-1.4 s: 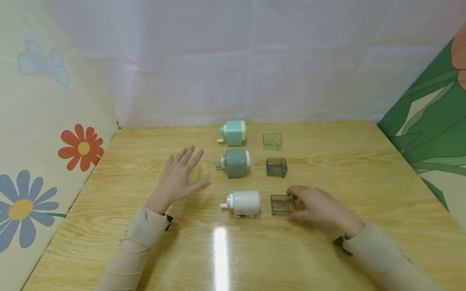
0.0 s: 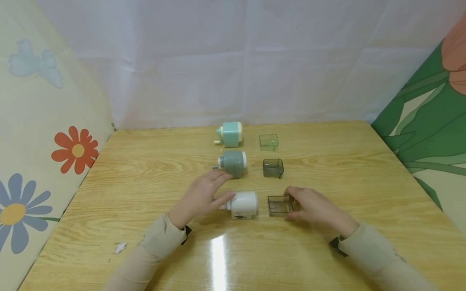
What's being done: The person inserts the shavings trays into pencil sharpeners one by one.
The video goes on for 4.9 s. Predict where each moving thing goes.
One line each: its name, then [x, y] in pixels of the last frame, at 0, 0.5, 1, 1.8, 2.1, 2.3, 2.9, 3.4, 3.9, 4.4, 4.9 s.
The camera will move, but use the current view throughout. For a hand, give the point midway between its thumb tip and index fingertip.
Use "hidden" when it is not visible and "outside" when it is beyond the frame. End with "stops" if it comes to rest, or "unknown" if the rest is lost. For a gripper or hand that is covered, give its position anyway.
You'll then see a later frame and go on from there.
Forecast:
clear smoky-brown shavings tray: [280, 205] [281, 206] [280, 205] [278, 206] [278, 206] [277, 205] [273, 205] [270, 205] [267, 205] stops
left hand: [243, 185] [256, 197] [257, 202] stops
right hand: [294, 209] [295, 209] [295, 208] [293, 208] [292, 208] [291, 208] [287, 207] [284, 208] [280, 208] [276, 208] [276, 208]

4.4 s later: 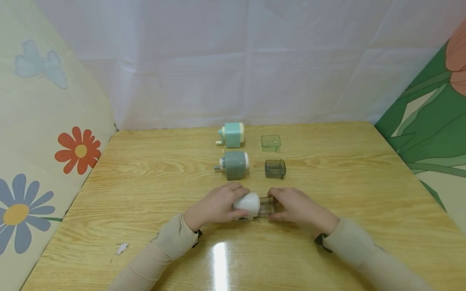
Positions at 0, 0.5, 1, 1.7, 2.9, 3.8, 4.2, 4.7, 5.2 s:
right hand: [278, 209] [277, 210] [275, 212] [277, 213] [272, 211] [271, 212] [270, 213] [269, 213] [266, 212]

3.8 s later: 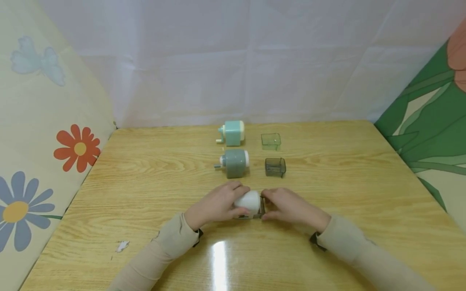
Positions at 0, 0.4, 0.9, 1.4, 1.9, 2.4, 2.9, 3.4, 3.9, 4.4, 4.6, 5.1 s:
left hand: [260, 202] [260, 203] [260, 203] [259, 203] [260, 203] [260, 200] [259, 196] [255, 187] [245, 169] [244, 152] [245, 153] [247, 155]
right hand: [271, 211] [269, 212] [269, 212] [266, 211] [264, 211] [275, 191] [288, 169] stops

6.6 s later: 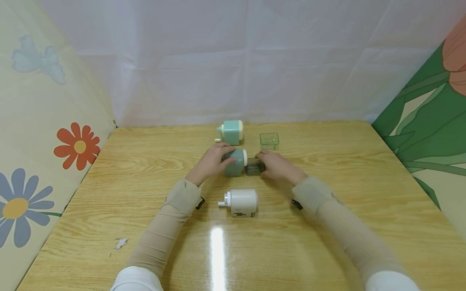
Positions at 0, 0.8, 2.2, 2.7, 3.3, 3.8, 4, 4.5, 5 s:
dark gray translucent shavings tray: [255, 167] [251, 166] [249, 165] [248, 165] [246, 166] stops
right hand: [268, 166] [262, 166] [261, 164] [259, 164] [253, 166] stops

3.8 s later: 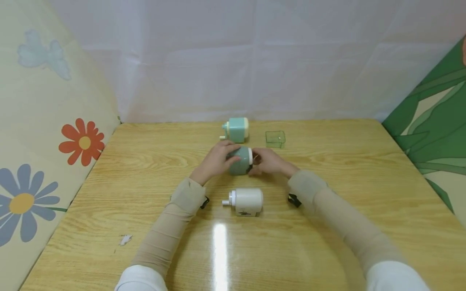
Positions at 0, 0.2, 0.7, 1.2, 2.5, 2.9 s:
right hand: [257, 165] [257, 165] [254, 166] [254, 165] [288, 139] [289, 139]

